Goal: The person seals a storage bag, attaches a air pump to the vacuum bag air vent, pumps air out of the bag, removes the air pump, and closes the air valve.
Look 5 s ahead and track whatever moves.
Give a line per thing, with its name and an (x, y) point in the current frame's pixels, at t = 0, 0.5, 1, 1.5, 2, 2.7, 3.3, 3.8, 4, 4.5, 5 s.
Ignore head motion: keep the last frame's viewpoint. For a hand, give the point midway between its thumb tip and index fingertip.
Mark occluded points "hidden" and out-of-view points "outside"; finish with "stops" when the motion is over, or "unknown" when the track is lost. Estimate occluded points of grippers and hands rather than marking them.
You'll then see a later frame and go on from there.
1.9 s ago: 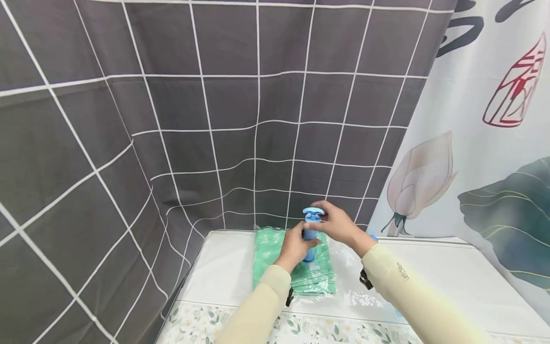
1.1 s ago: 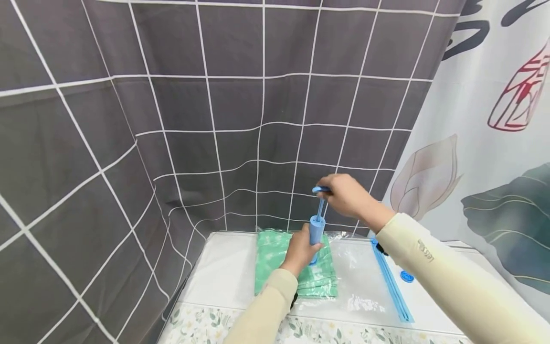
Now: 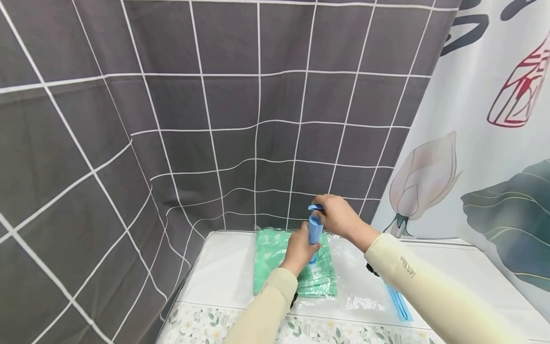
right hand: (317, 209) (324, 166) (316, 211) (329, 165) (321, 186) (319, 209) (325, 164) (318, 206) (317, 211) (326, 176) (321, 183)

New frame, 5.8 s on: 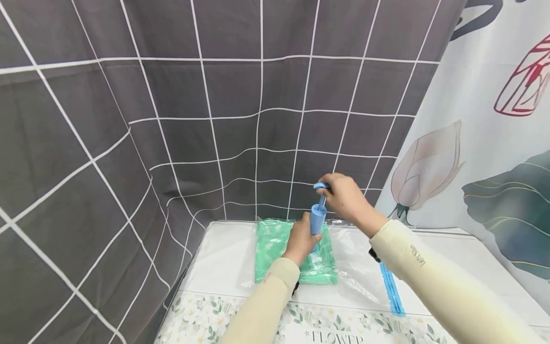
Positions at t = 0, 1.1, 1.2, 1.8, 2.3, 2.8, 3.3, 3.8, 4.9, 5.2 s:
left hand: (321, 226) (321, 226) (320, 226) (320, 228) (320, 228) (320, 228) (323, 231) (323, 230) (296, 228) (279, 242)
right hand: (323, 188) (320, 203) (320, 202) (324, 171) (319, 193) (318, 202) (326, 180) (328, 177) (322, 210) (319, 219)

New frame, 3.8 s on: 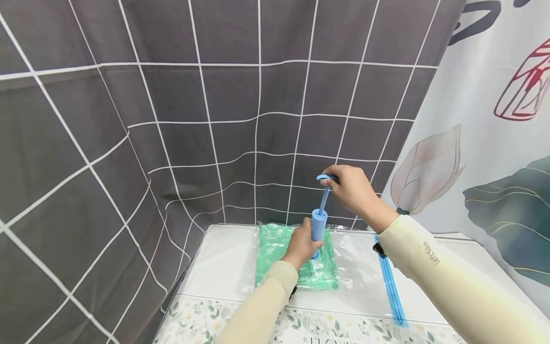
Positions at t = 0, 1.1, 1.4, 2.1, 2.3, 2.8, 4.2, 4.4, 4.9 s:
left hand: (322, 233) (295, 232) (277, 245) (280, 253) stops
right hand: (327, 181) (321, 214) (318, 223) stops

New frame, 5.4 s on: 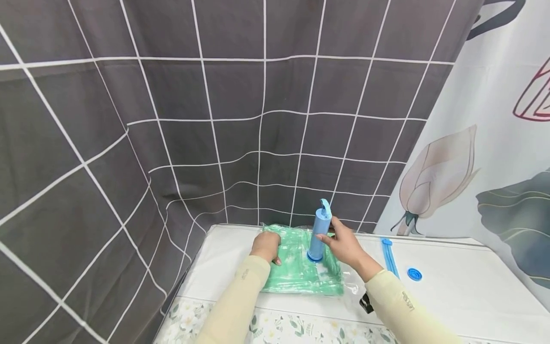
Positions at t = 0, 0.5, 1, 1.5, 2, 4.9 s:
blue hand air pump: (319, 234) (320, 235) (320, 234) (321, 232) (321, 233) (452, 272)
right hand: (324, 228) (325, 228) (325, 224) (329, 220) (325, 220) (450, 259)

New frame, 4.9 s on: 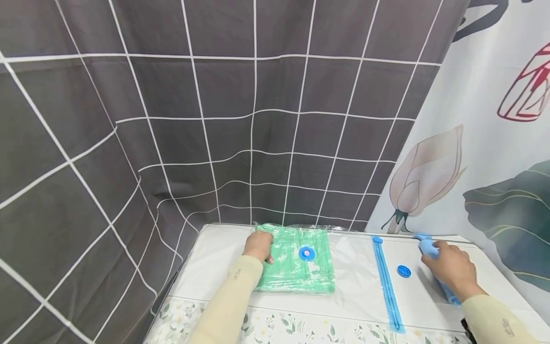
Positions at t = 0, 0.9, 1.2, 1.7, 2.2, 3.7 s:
round blue valve cap: (404, 271) (400, 267) (373, 252) (320, 252) (306, 252) (303, 254)
right hand: (438, 256) (405, 265) (376, 252) (322, 252) (309, 252) (308, 259)

